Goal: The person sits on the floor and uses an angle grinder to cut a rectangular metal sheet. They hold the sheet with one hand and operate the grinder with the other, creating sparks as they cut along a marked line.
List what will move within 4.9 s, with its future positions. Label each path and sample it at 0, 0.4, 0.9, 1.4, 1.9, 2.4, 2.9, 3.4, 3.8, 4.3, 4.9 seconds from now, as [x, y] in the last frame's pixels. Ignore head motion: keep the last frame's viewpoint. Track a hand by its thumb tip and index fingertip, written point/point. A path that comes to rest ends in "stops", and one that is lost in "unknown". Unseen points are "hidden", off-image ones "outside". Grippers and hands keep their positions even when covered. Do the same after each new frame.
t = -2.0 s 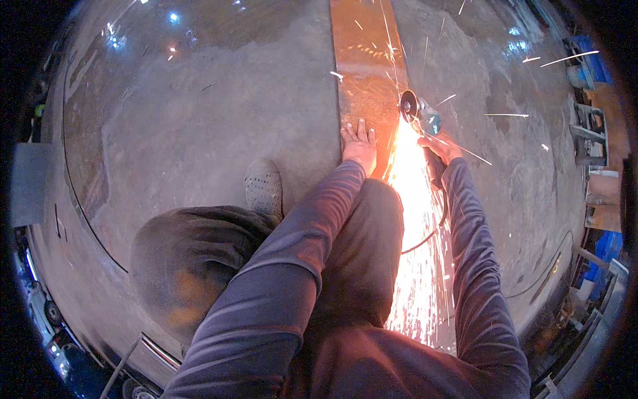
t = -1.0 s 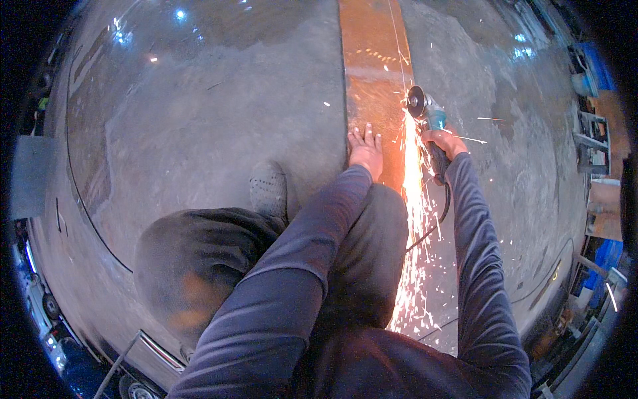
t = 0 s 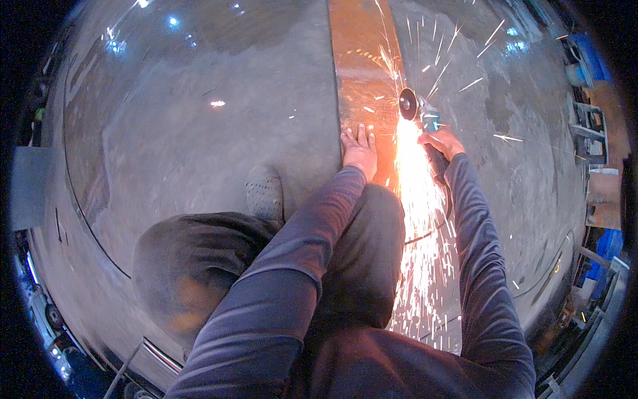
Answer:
right hand: [421, 139]/[426, 137] [423, 142]/[421, 142] [421, 143]/[425, 136] [419, 135]/[424, 130] [417, 127]/[421, 126] [417, 131]/[422, 129] [417, 147]/[424, 142] [418, 136]/[422, 136] [415, 123]/[418, 123] [414, 132]/[418, 129] [413, 126]/[415, 126]

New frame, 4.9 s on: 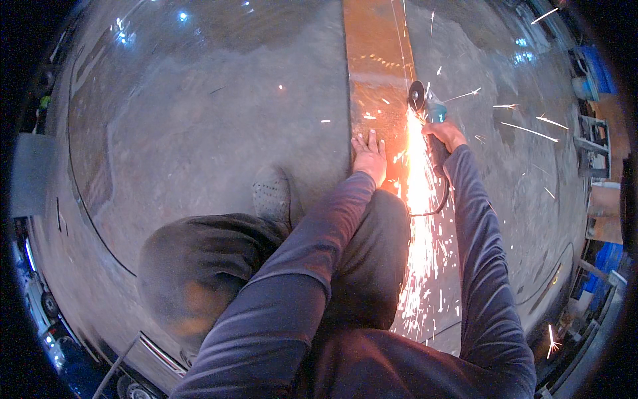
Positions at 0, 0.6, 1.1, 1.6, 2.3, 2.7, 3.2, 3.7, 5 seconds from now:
teal angle grinder: [437, 116] [439, 123] [456, 164] [449, 294] [455, 318] [468, 308] [470, 301] [468, 296] [455, 389]
rusty rectangular metal sheet: [380, 86] [380, 86] [380, 86] [384, 103] [376, 109] [361, 118] [360, 121] [370, 125] [370, 125]
left hand: [378, 164]/[379, 140] [380, 164]/[381, 139] [374, 170]/[376, 138] [362, 144]/[350, 122] [348, 176]/[339, 176] [332, 217]/[330, 218] [323, 214]/[319, 215] [225, 6]/[211, 9] [287, 137]/[271, 102]
right hand: [424, 130]/[426, 130] [429, 141]/[433, 137] [444, 174]/[448, 165] [441, 299]/[444, 288] [447, 319]/[451, 313] [459, 314]/[462, 307] [461, 310]/[465, 299] [462, 303]/[464, 294] [450, 383]/[452, 385]

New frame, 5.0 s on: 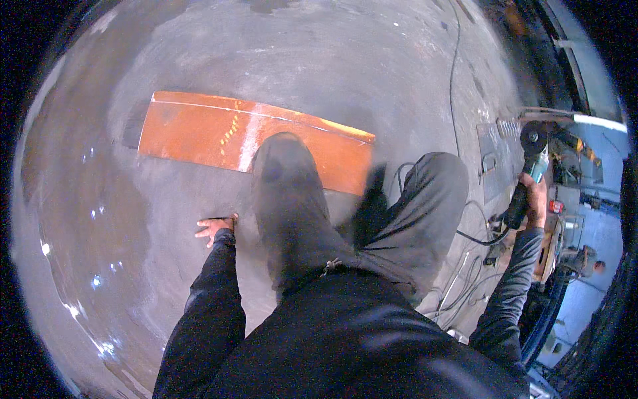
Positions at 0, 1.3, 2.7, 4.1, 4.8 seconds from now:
teal angle grinder: [531, 172] [342, 73] [311, 95] [301, 94] [295, 92]
left hand: [235, 217]/[197, 224] [210, 214]/[194, 213] unknown
right hand: [524, 174]/[526, 171] [346, 90]/[344, 73] [322, 108]/[317, 90] [318, 110]/[310, 97] [307, 106]/[301, 89]

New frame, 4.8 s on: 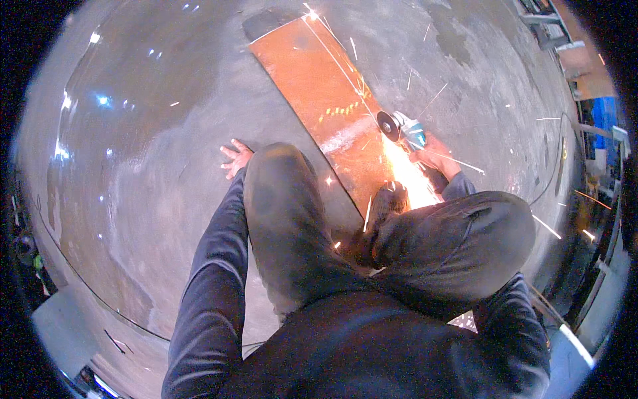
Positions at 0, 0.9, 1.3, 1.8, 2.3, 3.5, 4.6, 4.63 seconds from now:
teal angle grinder: [414, 137] [417, 139] [421, 136] [419, 127] [419, 132] [410, 124] [423, 134] [422, 133]

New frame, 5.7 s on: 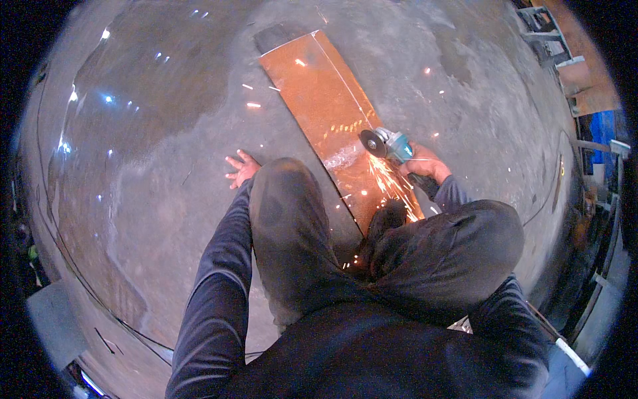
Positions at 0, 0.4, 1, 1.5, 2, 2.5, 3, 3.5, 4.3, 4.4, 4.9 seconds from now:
teal angle grinder: [400, 151] [415, 143] [410, 142] [412, 142] [411, 148] [406, 134] [408, 135] [408, 140] [408, 130] stops
right hand: [402, 170]/[405, 150] [413, 164]/[418, 146] [410, 163]/[414, 145] [410, 163]/[409, 150] [411, 169]/[418, 146] [404, 155]/[408, 135] [409, 155]/[410, 137] [406, 163]/[411, 143] [405, 153]/[407, 135] stops

